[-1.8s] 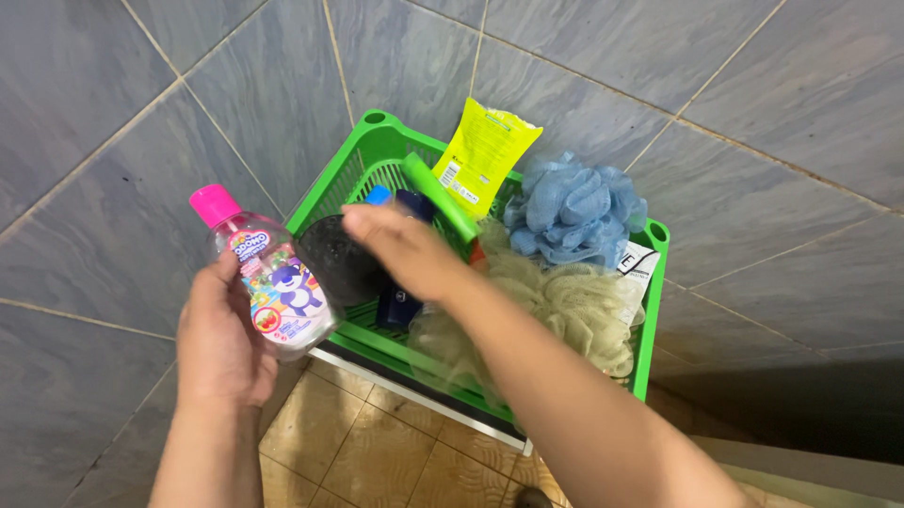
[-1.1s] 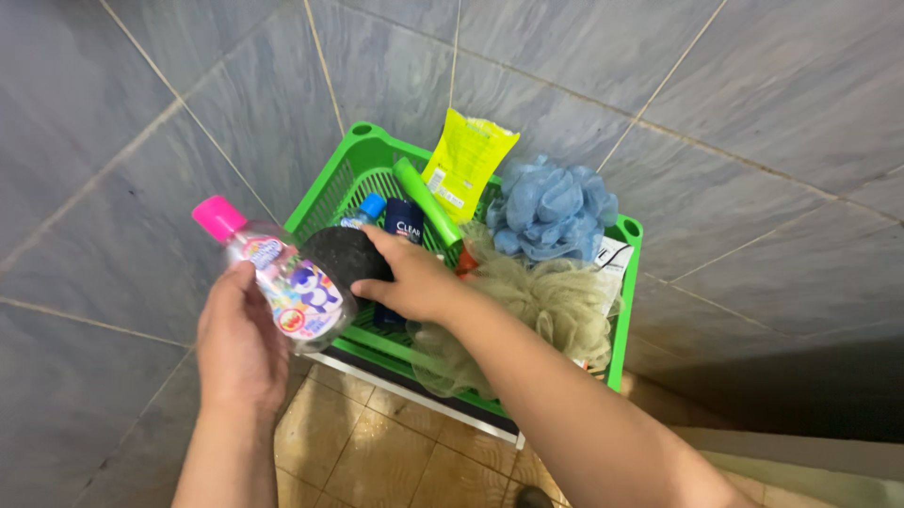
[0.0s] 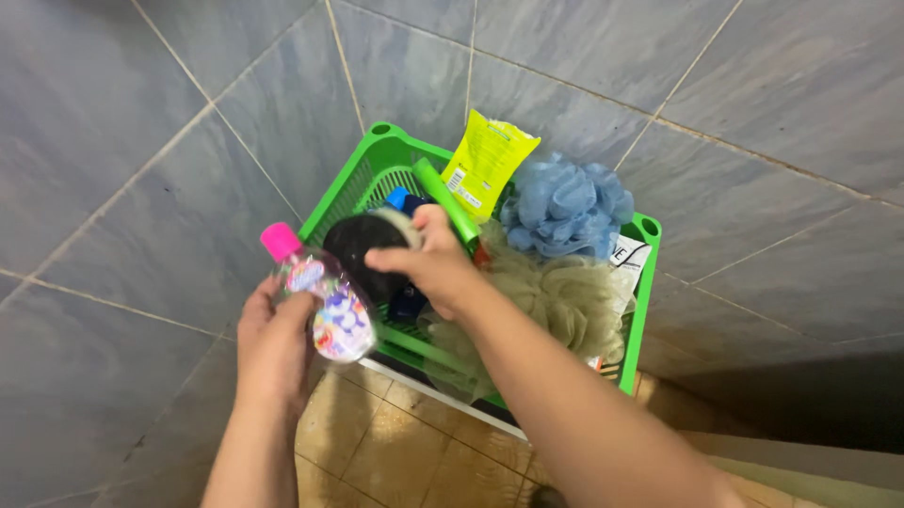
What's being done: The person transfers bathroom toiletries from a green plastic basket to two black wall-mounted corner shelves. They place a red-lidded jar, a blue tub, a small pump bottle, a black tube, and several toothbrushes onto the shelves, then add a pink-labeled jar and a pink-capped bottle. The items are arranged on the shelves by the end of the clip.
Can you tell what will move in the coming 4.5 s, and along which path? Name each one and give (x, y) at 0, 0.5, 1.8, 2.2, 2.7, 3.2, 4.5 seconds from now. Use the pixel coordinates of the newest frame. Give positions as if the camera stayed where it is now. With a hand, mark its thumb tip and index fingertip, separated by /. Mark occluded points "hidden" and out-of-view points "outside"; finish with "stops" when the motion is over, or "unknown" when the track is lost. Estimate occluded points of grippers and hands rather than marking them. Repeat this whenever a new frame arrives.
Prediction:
clear bottle with pink cap: (322, 296) (382, 264) (381, 234) stops
pink-labeled hair mask jar with black lid: (370, 251) (436, 192) hidden hidden hidden hidden hidden
left hand: (310, 296)/(304, 274) (375, 263)/(341, 246) unknown
right hand: (378, 254)/(409, 222) (471, 174)/(464, 168) unknown

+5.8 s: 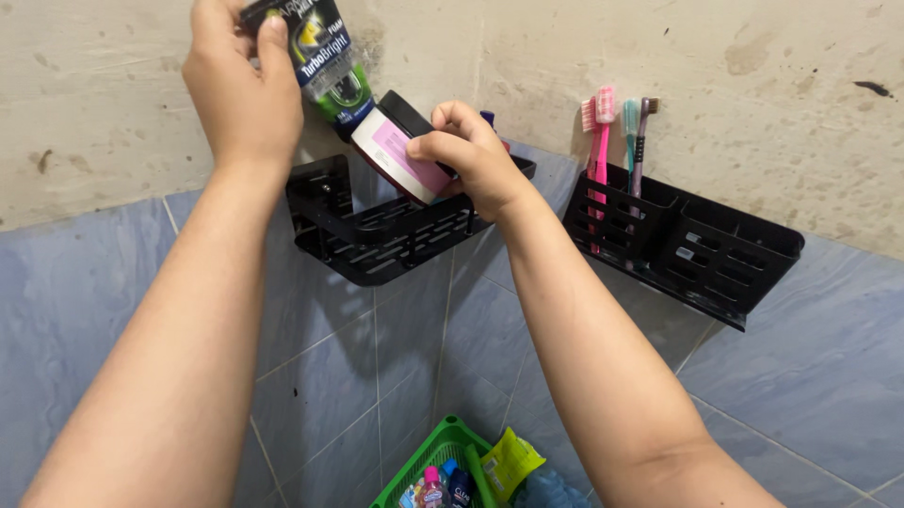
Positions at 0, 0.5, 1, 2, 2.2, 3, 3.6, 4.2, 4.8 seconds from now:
pink-labeled hair mask jar with black lid: (404, 147) (370, 199) (383, 193) (383, 193) (383, 193) (380, 200) (386, 194) (386, 194) (367, 201)
black Garnier Men tube: (319, 59) (228, 53) (272, 102) (288, 108) (289, 107) (276, 114) (295, 110) (293, 112) (303, 122)
blue tub with white lid: (430, 146) (430, 146) (430, 146) (423, 141) (412, 84) (364, 127) (408, 121) stops
small blue and white pump bottle: (487, 121) (487, 121) (487, 121) (487, 121) (487, 121) (458, 173) (446, 195) (479, 125) (489, 141)
left hand: (271, 24)/(256, 14) outside (215, 47)/(192, 39) (249, 69)/(231, 55) (252, 66)/(229, 53) (258, 88)/(221, 59) (301, 115)/(297, 101) (316, 120)/(316, 125) (322, 118)/(333, 125)
right hand: (418, 146)/(436, 129) (367, 217)/(383, 170) (408, 139)/(404, 92) (421, 163)/(400, 81) (397, 102)/(400, 15) (365, 202)/(421, 86) (457, 202)/(436, 191) (464, 112)/(448, 88) (402, 211)/(360, 228)

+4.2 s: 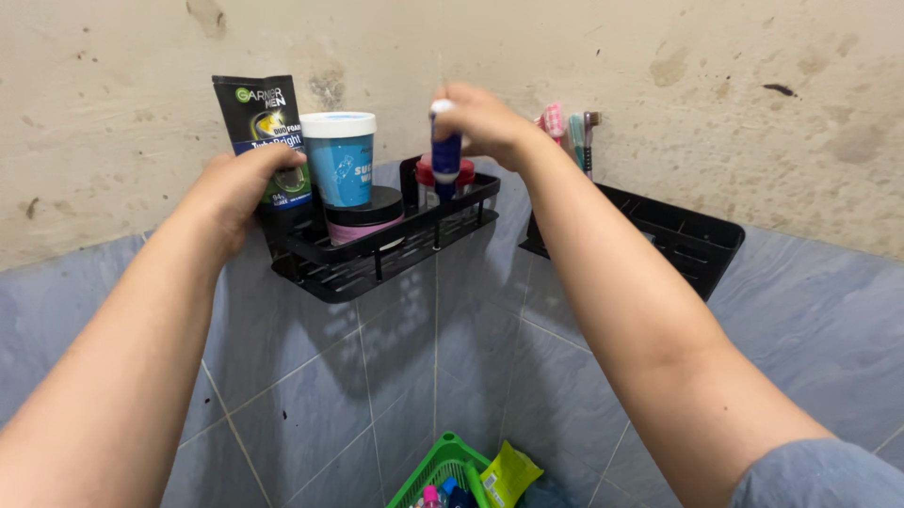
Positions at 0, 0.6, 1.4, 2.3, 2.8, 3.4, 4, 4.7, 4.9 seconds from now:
pink-labeled hair mask jar with black lid: (364, 219) (350, 227) (392, 211) stops
black Garnier Men tube: (268, 148) (280, 158) (315, 187) (299, 189) (296, 191) (316, 194) (317, 194) (336, 187) (337, 186)
small blue and white pump bottle: (445, 148) (453, 163) (466, 171) (445, 122) (445, 149) (450, 163) (443, 182) (437, 185) (437, 185)
left hand: (297, 154)/(299, 158) (303, 152)/(315, 158) (317, 143)/(330, 146) (289, 155)/(299, 145) (284, 160)/(294, 148) (318, 164)/(322, 145) (318, 168)/(313, 154) (345, 161)/(336, 145) (343, 172)/(311, 160)
right hand: (438, 137)/(423, 115) (384, 233)/(346, 253) (443, 179)/(384, 156) (432, 147)/(442, 98) (435, 132)/(428, 138) (438, 159)/(453, 140) (431, 186)/(428, 150) (448, 201)/(458, 148) (442, 199)/(461, 142)

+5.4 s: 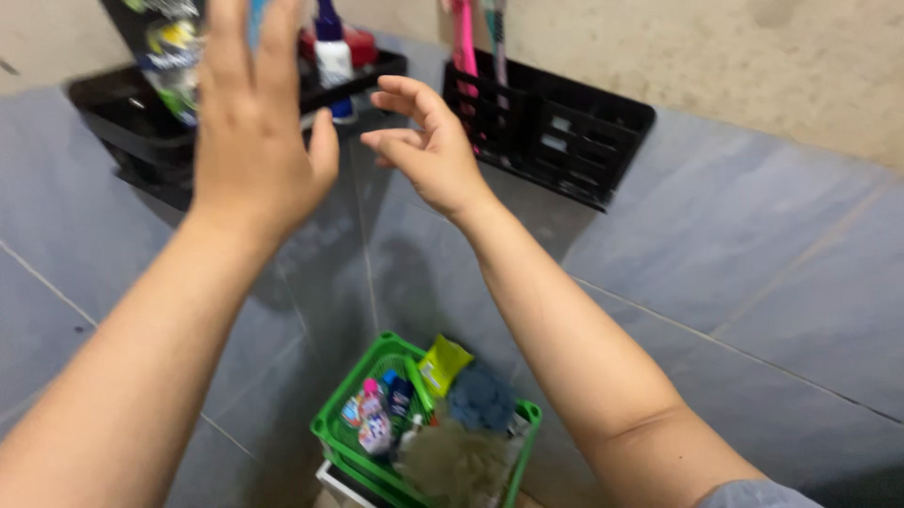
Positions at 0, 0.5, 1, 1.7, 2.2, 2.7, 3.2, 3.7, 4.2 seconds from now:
clear bottle with pink cap: (373, 421) (373, 421) (373, 421) (395, 413) (393, 410) (387, 345) (266, 101) (318, 196) (264, 43)
left hand: (318, 121)/(272, 7) (351, 332)/(335, 254) (357, 465)/(334, 417) (371, 432)/(328, 420) (376, 410)/(364, 415) (369, 374)/(313, 320) (291, 226)/(210, 166) (279, 262)/(246, 199) (171, 143)/(155, 107)
right hand: (382, 140)/(388, 80) (412, 284)/(410, 223) (439, 431)/(443, 370) (389, 410)/(385, 387) (386, 400)/(387, 374) (384, 312)/(361, 268) (255, 161)/(291, 62) (305, 177)/(297, 169) (284, 46)/(294, 8)

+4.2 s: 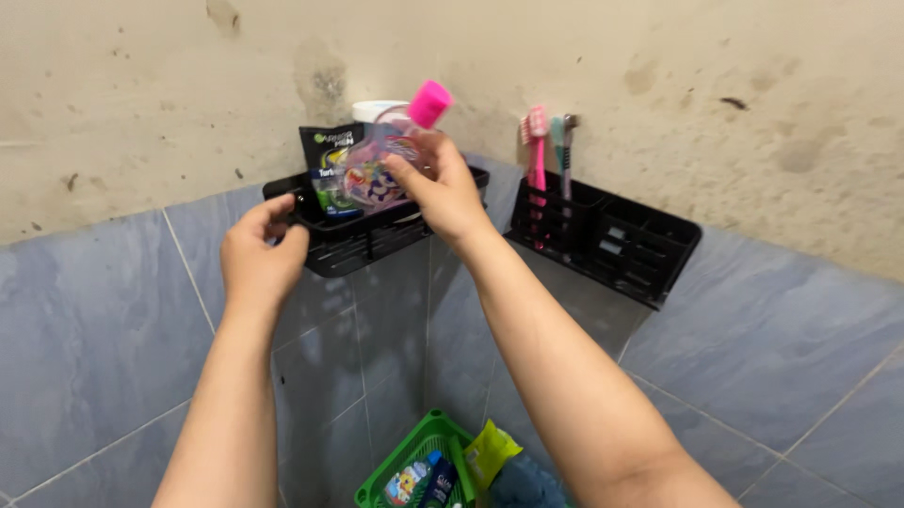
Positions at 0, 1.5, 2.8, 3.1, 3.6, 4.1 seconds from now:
clear bottle with pink cap: (381, 158) (296, 165) hidden hidden hidden hidden
clear bottle with blue cap: (410, 480) (410, 480) (410, 480) (410, 480) (423, 481) (427, 474)
dark blue Clear shampoo bottle: (439, 487) (439, 487) (439, 487) (439, 487) (439, 500) outside
left hand: (295, 223)/(289, 197) (234, 272)/(205, 255) outside outside/(384, 488) outside/(365, 499) (397, 507)/(380, 477)
right hand: (392, 159)/(404, 133) (456, 221)/(466, 209) outside/(395, 471) outside/(436, 467) outside/(446, 458) (421, 456)/(413, 455)

